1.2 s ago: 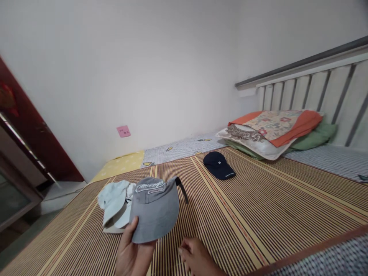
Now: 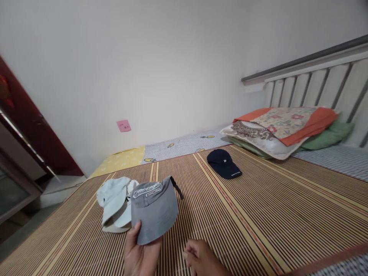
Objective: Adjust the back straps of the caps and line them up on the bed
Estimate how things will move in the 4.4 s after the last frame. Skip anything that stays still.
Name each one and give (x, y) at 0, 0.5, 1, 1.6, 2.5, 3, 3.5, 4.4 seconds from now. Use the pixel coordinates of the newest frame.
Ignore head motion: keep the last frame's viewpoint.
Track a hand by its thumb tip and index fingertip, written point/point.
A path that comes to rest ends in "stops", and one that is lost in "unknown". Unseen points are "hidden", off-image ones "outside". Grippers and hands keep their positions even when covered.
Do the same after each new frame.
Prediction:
gray embroidered cap: (154, 207) (165, 207) (174, 209) (184, 214) (184, 217) (183, 222) (186, 221) (184, 217)
left hand: (137, 221)/(135, 207) (155, 222)/(149, 207) (163, 220)/(163, 206) (160, 222)/(160, 212) (166, 211)/(166, 198) (163, 221)/(163, 205) (165, 218)/(164, 205) (157, 222)/(154, 209)
right hand: (184, 254)/(185, 259) (182, 244)/(185, 258) (201, 191)/(188, 199) (196, 187)/(193, 186) (192, 194)/(188, 189) (194, 194)/(191, 189) (198, 199)/(193, 190) (202, 190)/(196, 181)

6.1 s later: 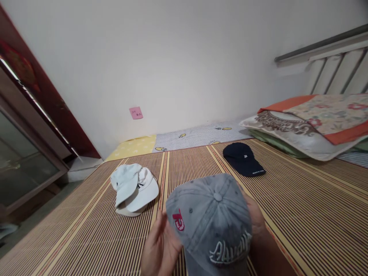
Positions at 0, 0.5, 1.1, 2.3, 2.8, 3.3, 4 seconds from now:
left hand: (163, 211)/(173, 201) (174, 217)/(175, 206) (179, 215)/(180, 199) (179, 214)/(173, 198) (180, 215)/(177, 202) (178, 212)/(176, 203) (179, 215)/(176, 202)
right hand: (229, 184)/(219, 188) (226, 180)/(216, 184) (222, 179)/(210, 177) (224, 178)/(213, 177) (224, 177)/(218, 176) (223, 179)/(216, 175) (222, 178)/(213, 176)

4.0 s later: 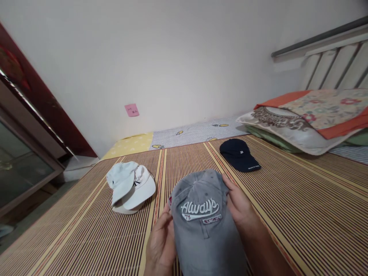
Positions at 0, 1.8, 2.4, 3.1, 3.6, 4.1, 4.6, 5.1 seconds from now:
gray embroidered cap: (204, 221) (205, 214) (206, 222) (209, 244) (194, 231) (187, 241) (192, 231) (189, 244)
left hand: (175, 212)/(172, 199) (176, 213)/(178, 199) (171, 213)/(171, 202) (174, 219)/(176, 217) (162, 205)/(160, 197) (160, 202)/(166, 200) (162, 205)/(161, 197) unknown

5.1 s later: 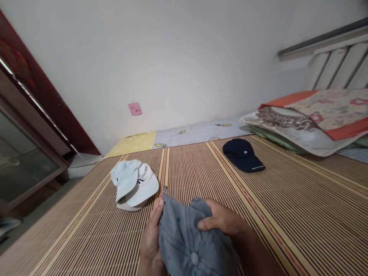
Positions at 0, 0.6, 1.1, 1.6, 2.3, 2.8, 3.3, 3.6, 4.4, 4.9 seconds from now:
gray embroidered cap: (194, 241) (197, 220) (203, 237) (205, 237) (207, 243) (209, 245) (210, 246) (211, 247) (211, 249) (203, 243)
right hand: (199, 225)/(190, 212) (205, 209)/(199, 199) (221, 177)/(214, 183) (212, 184)/(207, 192) (200, 207)/(205, 210) (198, 207)/(203, 210) (198, 210)/(204, 215) (198, 214)/(205, 219) (198, 207)/(200, 212) (211, 209)/(205, 205)

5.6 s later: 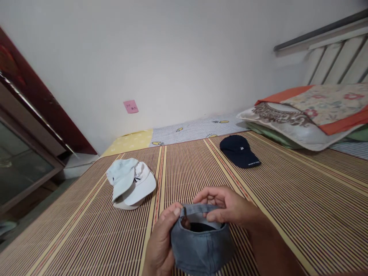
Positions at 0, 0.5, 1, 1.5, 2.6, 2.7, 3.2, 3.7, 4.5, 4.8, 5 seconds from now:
gray embroidered cap: (201, 242) (204, 246) (206, 246) (207, 246) (199, 243) (197, 241) (201, 236) (206, 244) stops
left hand: (182, 208)/(180, 210) (186, 212)/(186, 217) (187, 211)/(184, 222) (185, 208)/(186, 216) (179, 208)/(177, 206) (175, 208)/(173, 203) (173, 209)/(172, 203) (184, 209)/(185, 209) (188, 210)/(190, 220) (190, 212)/(192, 223) (188, 211)/(188, 220)
right hand: (204, 219)/(195, 204) (200, 218)/(195, 211) (197, 220)/(195, 214) (196, 216)/(193, 210) (201, 203)/(195, 202) (204, 200)/(196, 199) (215, 193)/(205, 182) (199, 210)/(195, 205) (199, 213)/(194, 210) (199, 213)/(194, 209) (201, 206)/(196, 204)

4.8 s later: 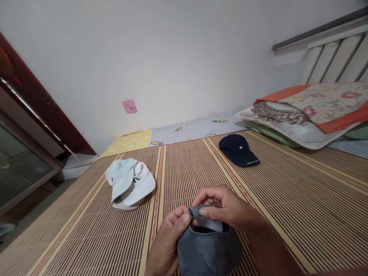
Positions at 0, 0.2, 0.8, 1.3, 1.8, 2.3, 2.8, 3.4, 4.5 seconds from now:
gray embroidered cap: (209, 247) (206, 246) (205, 245) (205, 237) (207, 242) (209, 248) (210, 249) (211, 247) (212, 245)
left hand: (189, 212)/(191, 223) (187, 211)/(187, 220) (183, 212)/(183, 207) (177, 211)/(176, 205) (190, 208)/(194, 212) (184, 212)/(192, 207) (200, 220)/(205, 215) (199, 220)/(197, 224) (200, 216)/(196, 220)
right hand: (198, 213)/(194, 209) (200, 206)/(196, 204) (199, 209)/(192, 207) (208, 195)/(203, 195) (200, 201)/(194, 195) (196, 225)/(189, 219) (198, 226)/(193, 221) (204, 208)/(203, 210) (204, 212)/(205, 214)

